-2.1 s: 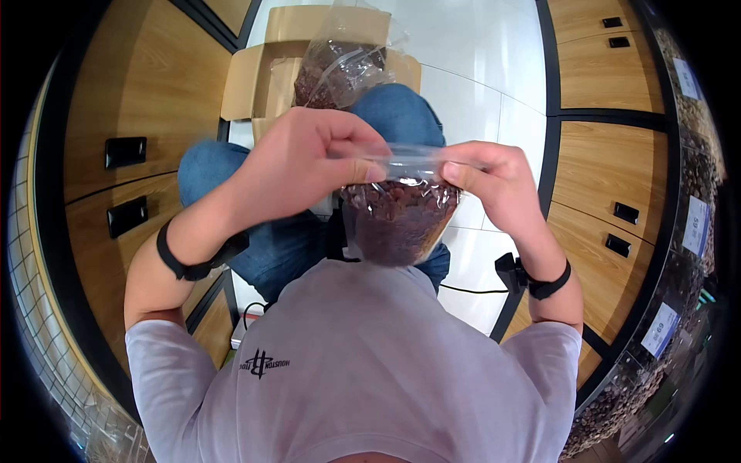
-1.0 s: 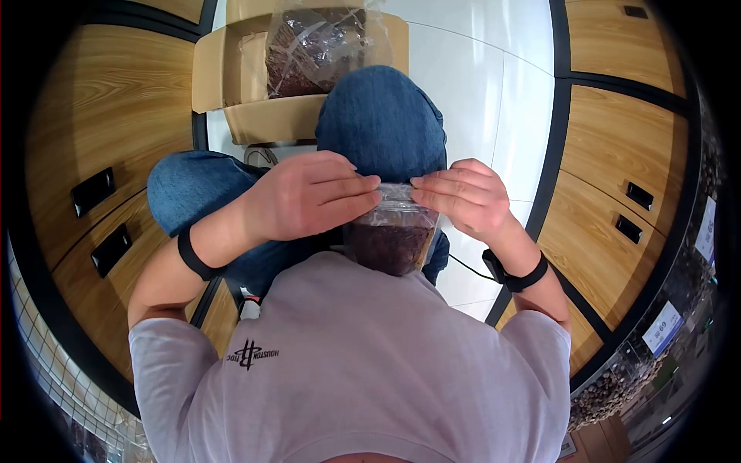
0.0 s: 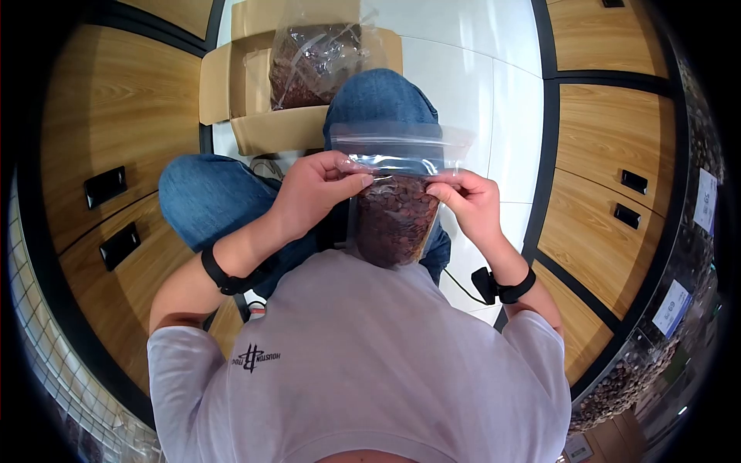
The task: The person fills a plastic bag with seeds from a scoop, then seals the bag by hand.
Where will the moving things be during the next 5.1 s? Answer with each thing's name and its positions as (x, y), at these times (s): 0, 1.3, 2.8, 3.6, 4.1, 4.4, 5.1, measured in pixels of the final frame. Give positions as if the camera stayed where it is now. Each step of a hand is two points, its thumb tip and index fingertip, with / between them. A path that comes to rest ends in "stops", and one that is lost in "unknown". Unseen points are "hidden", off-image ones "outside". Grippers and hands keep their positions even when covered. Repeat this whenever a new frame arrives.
clear zip bag of dark red seeds: (396, 203) (381, 215) (365, 212) (359, 221) stops
left hand: (365, 178)/(369, 176) (341, 189)/(354, 180) (321, 194)/(340, 185) (323, 206)/(356, 186) (324, 211)/(353, 196) (323, 211)/(351, 199) (340, 227)/(361, 198)
right hand: (430, 186)/(429, 180) (421, 192)/(417, 185) (402, 194)/(407, 188) (390, 205)/(361, 189) (396, 212)/(374, 197) (394, 214)/(378, 197) (386, 227)/(369, 197)

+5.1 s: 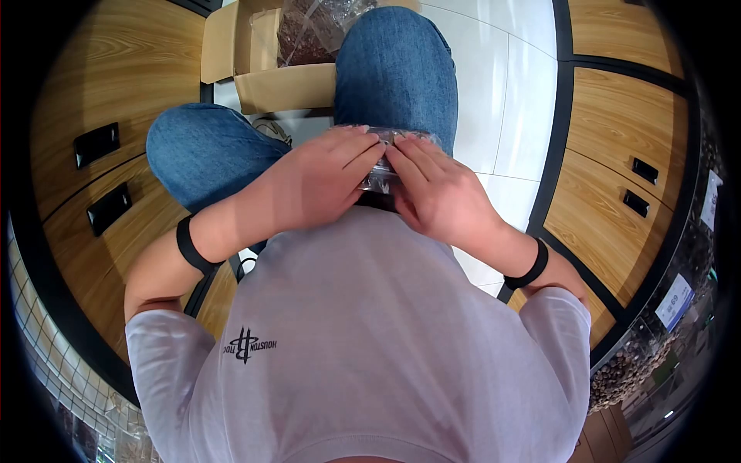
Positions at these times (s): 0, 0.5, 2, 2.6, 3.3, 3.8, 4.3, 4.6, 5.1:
clear zip bag of dark red seeds: (382, 170) (377, 175) (379, 179) (379, 174) (377, 171) (378, 182) (374, 186) (376, 189) (390, 199)
left hand: (357, 178)/(385, 144) (358, 179)/(365, 164) (351, 191)/(372, 153) (345, 174)/(364, 157) (339, 176)/(357, 153) (375, 140)/(366, 137) (366, 146)/(373, 130) (361, 164)/(382, 132) (371, 195)/(398, 160)
right hand: (409, 180)/(393, 145) (396, 178)/(393, 161) (409, 179)/(398, 159) (411, 174)/(402, 164) (415, 165)/(404, 157) (431, 156)/(414, 157) (379, 148)/(381, 134) (393, 157)/(390, 137) (413, 181)/(411, 164)

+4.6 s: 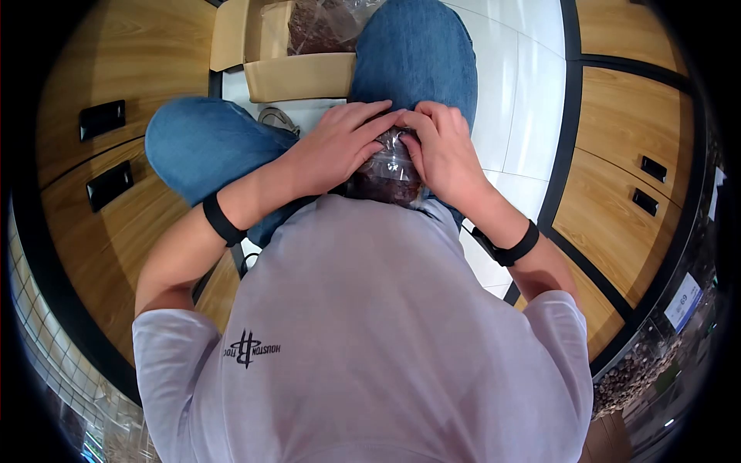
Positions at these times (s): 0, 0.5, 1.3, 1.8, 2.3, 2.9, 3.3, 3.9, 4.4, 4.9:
clear zip bag of dark red seeds: (387, 169) (401, 182) (401, 185) (439, 91) (422, 69) (409, 104) (426, 139) (426, 183) stops
left hand: (372, 144)/(394, 111) (381, 177)/(410, 140) (389, 173)/(389, 154) (432, 67)/(407, 16) (398, 49)/(445, 30) (378, 98)/(416, 67) (417, 168)/(436, 107) (407, 183)/(433, 164) (425, 169)/(435, 162) (425, 165)/(433, 160)
right hand: (406, 136)/(402, 114) (425, 165)/(423, 145) (429, 181)/(434, 190) (490, 73)/(473, 74) (460, 46)/(496, 19) (448, 87)/(423, 62) (424, 153)/(442, 110) (438, 183)/(443, 165) (442, 180)/(449, 174) (443, 174)/(448, 169)

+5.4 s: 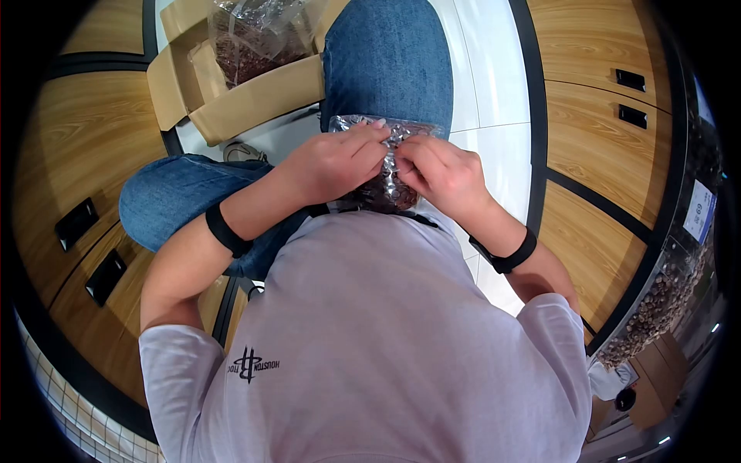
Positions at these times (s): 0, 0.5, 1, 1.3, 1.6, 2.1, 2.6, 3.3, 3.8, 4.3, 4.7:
clear zip bag of dark red seeds: (388, 169) (386, 169) (387, 170) (392, 169) (391, 169) (387, 168) (384, 172) (367, 161) (362, 163) stops
left hand: (380, 157)/(375, 149) (375, 153)/(376, 146) (375, 159)/(374, 149) (373, 158)/(372, 151) (369, 160)/(372, 150) (366, 161)/(370, 155) (374, 160)/(372, 151) (338, 159)/(341, 147) (316, 146)/(316, 144) (311, 150)/(314, 143) (304, 142)/(304, 126)
right hand: (402, 156)/(405, 149) (400, 156)/(404, 150) (404, 154)/(407, 150) (431, 163)/(440, 159) (435, 166)/(447, 170) (409, 163)/(388, 135) (393, 149)/(395, 144) (393, 156)/(395, 150) (392, 160)/(394, 153) (392, 160)/(393, 153) (396, 150)/(394, 145)

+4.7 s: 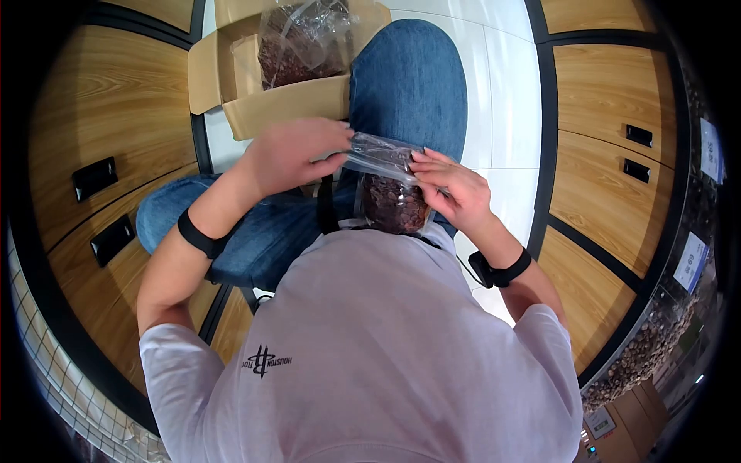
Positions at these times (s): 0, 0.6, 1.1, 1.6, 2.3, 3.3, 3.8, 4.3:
clear zip bag of dark red seeds: (388, 186) (440, 85) outside outside outside outside outside outside
left hand: (342, 154)/(347, 139) (409, 63)/(417, 58) outside outside outside outside outside outside
right hand: (421, 177)/(421, 172) (542, 70)/(538, 49) outside outside outside outside outside outside

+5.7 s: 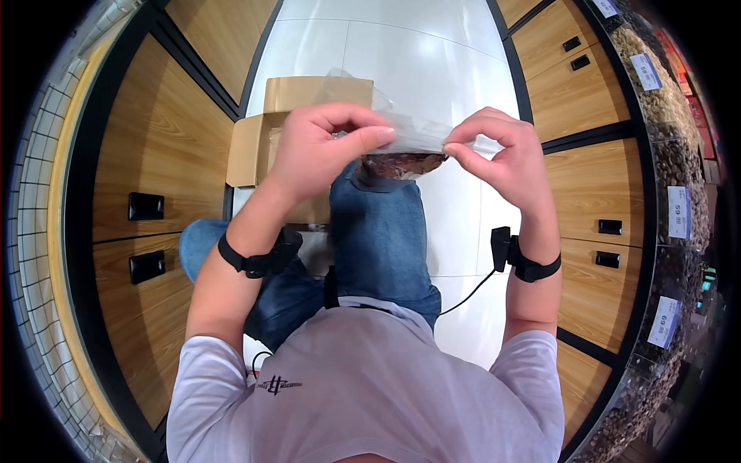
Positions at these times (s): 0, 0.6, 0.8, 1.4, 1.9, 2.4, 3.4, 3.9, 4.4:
clear zip bag of dark red seeds: (406, 153) (402, 152) (398, 152) (417, 147) (436, 151) (433, 147) (419, 157) (420, 159) (407, 162)
left hand: (382, 130)/(385, 130) (365, 127)/(368, 127) (358, 124)/(363, 125) (411, 135)/(411, 118) (441, 138)/(436, 128) (440, 146)/(435, 137) (392, 143)/(392, 135) (408, 154)/(411, 148) (376, 152)/(377, 146)
right hand: (454, 146)/(455, 140) (471, 149)/(475, 144) (479, 147)/(485, 143) (445, 137)/(449, 131) (443, 141)/(450, 135) (444, 143)/(449, 144) (450, 143)/(454, 145) (424, 159)/(433, 150) (426, 157)/(435, 152)

